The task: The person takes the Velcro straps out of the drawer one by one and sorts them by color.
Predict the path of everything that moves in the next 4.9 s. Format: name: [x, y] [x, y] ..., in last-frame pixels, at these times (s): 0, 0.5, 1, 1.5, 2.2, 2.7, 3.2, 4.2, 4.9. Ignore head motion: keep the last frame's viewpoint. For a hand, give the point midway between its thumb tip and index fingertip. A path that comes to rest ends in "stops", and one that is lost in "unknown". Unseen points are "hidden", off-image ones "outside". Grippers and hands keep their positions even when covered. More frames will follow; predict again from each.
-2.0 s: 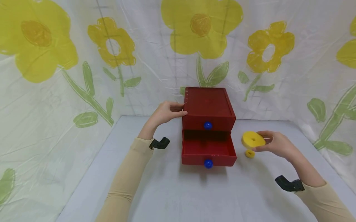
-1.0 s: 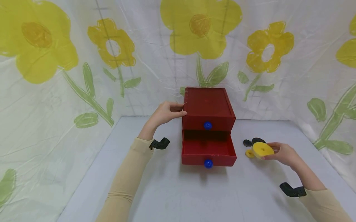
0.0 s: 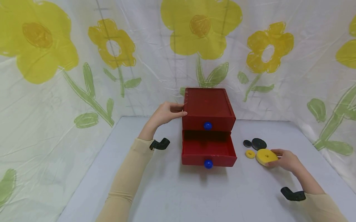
right hand: [266, 158] [265, 157] [264, 157] [264, 157] [262, 151] [251, 151] [236, 155] [212, 171] [207, 170]

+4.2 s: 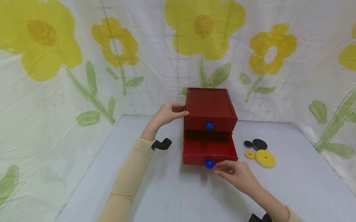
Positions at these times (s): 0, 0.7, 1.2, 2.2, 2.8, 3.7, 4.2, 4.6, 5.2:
red drawer with blue knob: [210, 154] [210, 153] [209, 150] [207, 139] [207, 136] stops
right hand: [213, 171] [208, 169] [207, 165] [205, 147] [205, 142] [205, 153] [202, 154] stops

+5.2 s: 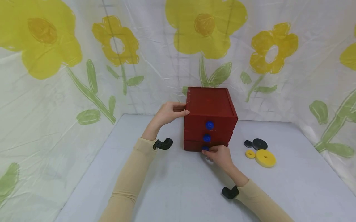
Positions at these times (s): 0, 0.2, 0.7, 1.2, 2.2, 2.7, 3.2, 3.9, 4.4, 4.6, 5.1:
red drawer with blue knob: [206, 146] [206, 149] [206, 152] [206, 156] [207, 163] stops
right hand: [203, 154] [203, 157] [203, 162] [203, 168] [205, 177] [206, 177] [216, 163] [212, 156] [209, 158] [208, 159] [209, 161]

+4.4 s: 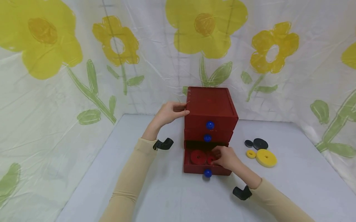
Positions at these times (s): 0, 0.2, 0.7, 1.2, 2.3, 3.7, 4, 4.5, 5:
small red Velcro roll: [211, 160] [211, 160] [211, 161] [212, 160] [220, 156] [246, 161] [250, 164] [253, 169] [254, 171]
right hand: [209, 158] [209, 159] [210, 161] [210, 160] [217, 156] [243, 162] [248, 165] [250, 171] [252, 171]

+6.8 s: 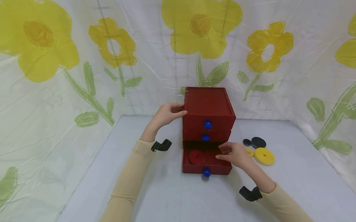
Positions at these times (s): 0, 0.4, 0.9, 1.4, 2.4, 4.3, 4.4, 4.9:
large red Velcro roll: [197, 157] [197, 157] [197, 157] [197, 157] [197, 157] [213, 152] [215, 152] [222, 151]
right hand: [216, 152] [205, 152] [200, 155] [198, 156] [196, 157] [212, 153] [214, 152] [222, 152]

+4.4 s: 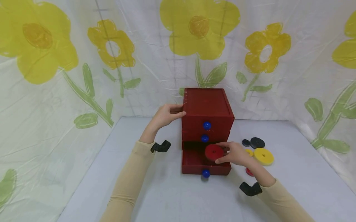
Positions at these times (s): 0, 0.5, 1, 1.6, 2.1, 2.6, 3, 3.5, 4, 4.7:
large red Velcro roll: [214, 152] [221, 152] [228, 151] [240, 155] [249, 160] [258, 164] [266, 169] [270, 172] stops
right hand: [213, 153] [221, 152] [228, 152] [240, 156] [249, 162] [258, 167] [265, 170] [269, 173] [270, 173] [273, 169]

